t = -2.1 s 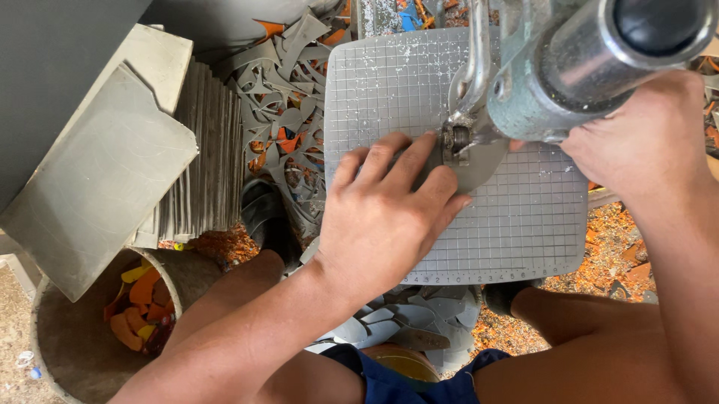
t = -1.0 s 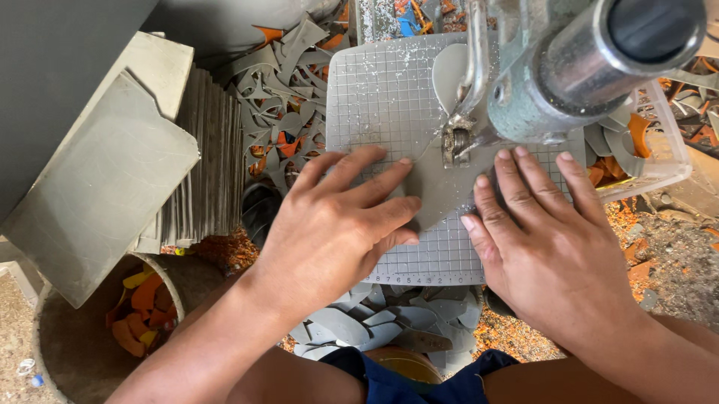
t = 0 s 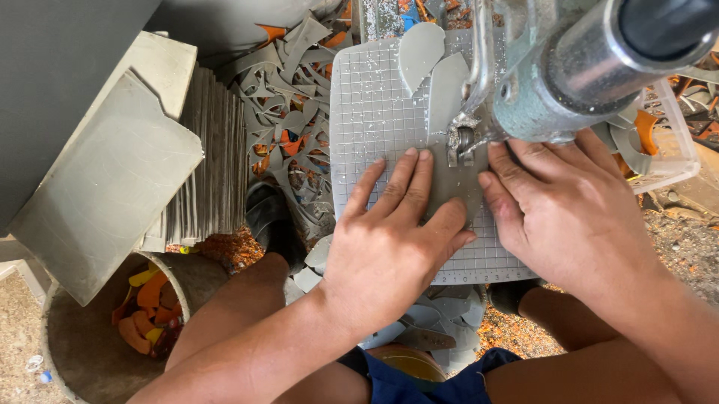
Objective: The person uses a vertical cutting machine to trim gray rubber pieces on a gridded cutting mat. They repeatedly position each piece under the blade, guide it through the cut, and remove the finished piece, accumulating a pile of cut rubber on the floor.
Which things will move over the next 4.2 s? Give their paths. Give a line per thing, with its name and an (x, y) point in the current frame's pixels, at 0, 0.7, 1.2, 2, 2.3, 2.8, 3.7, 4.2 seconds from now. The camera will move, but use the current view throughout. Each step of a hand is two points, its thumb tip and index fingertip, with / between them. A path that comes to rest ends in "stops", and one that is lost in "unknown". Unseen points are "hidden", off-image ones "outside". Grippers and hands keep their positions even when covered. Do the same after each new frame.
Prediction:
curved gray rubber piece: (454, 166) (446, 143) (448, 149) (445, 140) (443, 135) (445, 128) (439, 126) (436, 119)
left hand: (469, 240)/(444, 212) (501, 223)/(462, 188) (376, 90)/(369, 35) (419, 179)/(428, 128) (420, 177)/(429, 123) (418, 176)/(426, 120) (427, 174)/(416, 107) (427, 172)/(410, 101)
right hand: (489, 182)/(499, 154) (494, 163)/(499, 143) (443, 238)/(480, 198) (463, 220)/(486, 184) (465, 213)/(484, 178) (473, 201)/(488, 168) (488, 169)/(495, 150) (498, 161)/(490, 152)

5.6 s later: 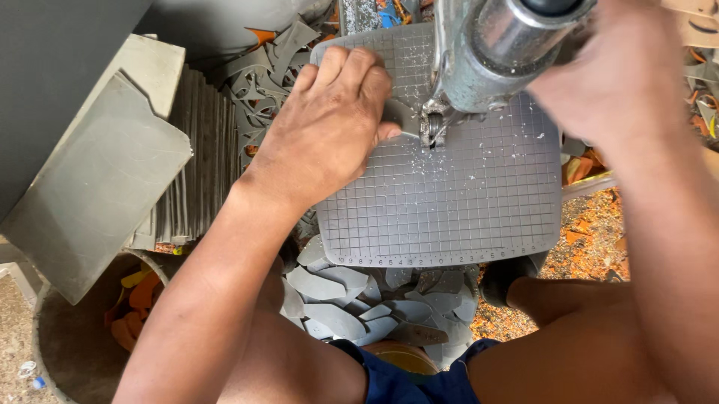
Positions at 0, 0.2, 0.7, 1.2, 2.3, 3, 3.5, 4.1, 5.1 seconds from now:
pointed gray rubber offcut: (395, 114) (335, 92) hidden hidden hidden hidden hidden hidden hidden
curved gray rubber piece: hidden hidden hidden hidden (430, 177) (432, 169) (448, 163) (454, 157) (439, 160)
left hand: (397, 134)/(380, 88) (326, 101)/(291, 71) (243, 107)/(239, 88) (271, 121)/(251, 106) (382, 197)/(386, 150) (384, 184)/(393, 139) (399, 195)/(399, 144) (406, 192)/(400, 139) (413, 217)/(405, 156)
right hand: (535, 67)/(557, 29) (616, 86)/(651, 76) (440, 246)/(441, 235) (425, 269)/(418, 255) (489, 220)/(469, 197) (484, 207)/(471, 189) (508, 177)/(502, 152) (494, 158)/(509, 121) (487, 150)/(503, 127)

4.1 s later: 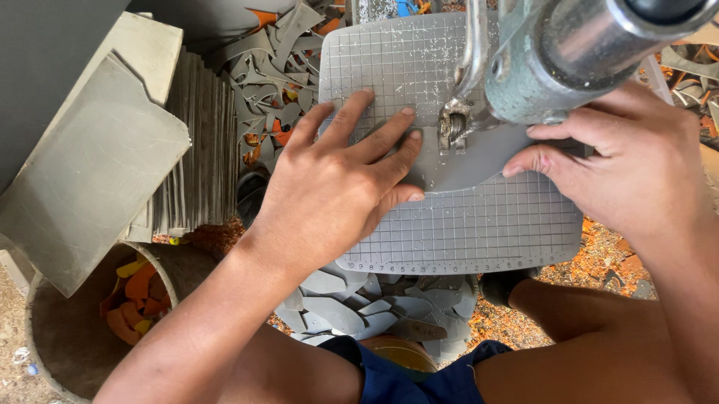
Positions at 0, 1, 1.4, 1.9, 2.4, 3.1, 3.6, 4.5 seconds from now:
curved gray rubber piece: (466, 162) (451, 165) (436, 176) (443, 168) (441, 148) (440, 137) (433, 137) (429, 110)
left hand: (414, 198)/(409, 141) (420, 225)/(414, 160) (392, 235)/(404, 198) (408, 234)/(410, 195) (439, 228)/(429, 187) (470, 218)/(438, 180) (403, 213)/(403, 170) (411, 205)/(413, 141)
right hand: (509, 163)/(528, 124) (503, 155)/(522, 130) (457, 237)/(477, 182) (462, 212)/(481, 170) (474, 186)/(489, 146) (490, 175)/(496, 137) (452, 231)/(486, 197) (480, 188)/(481, 178)

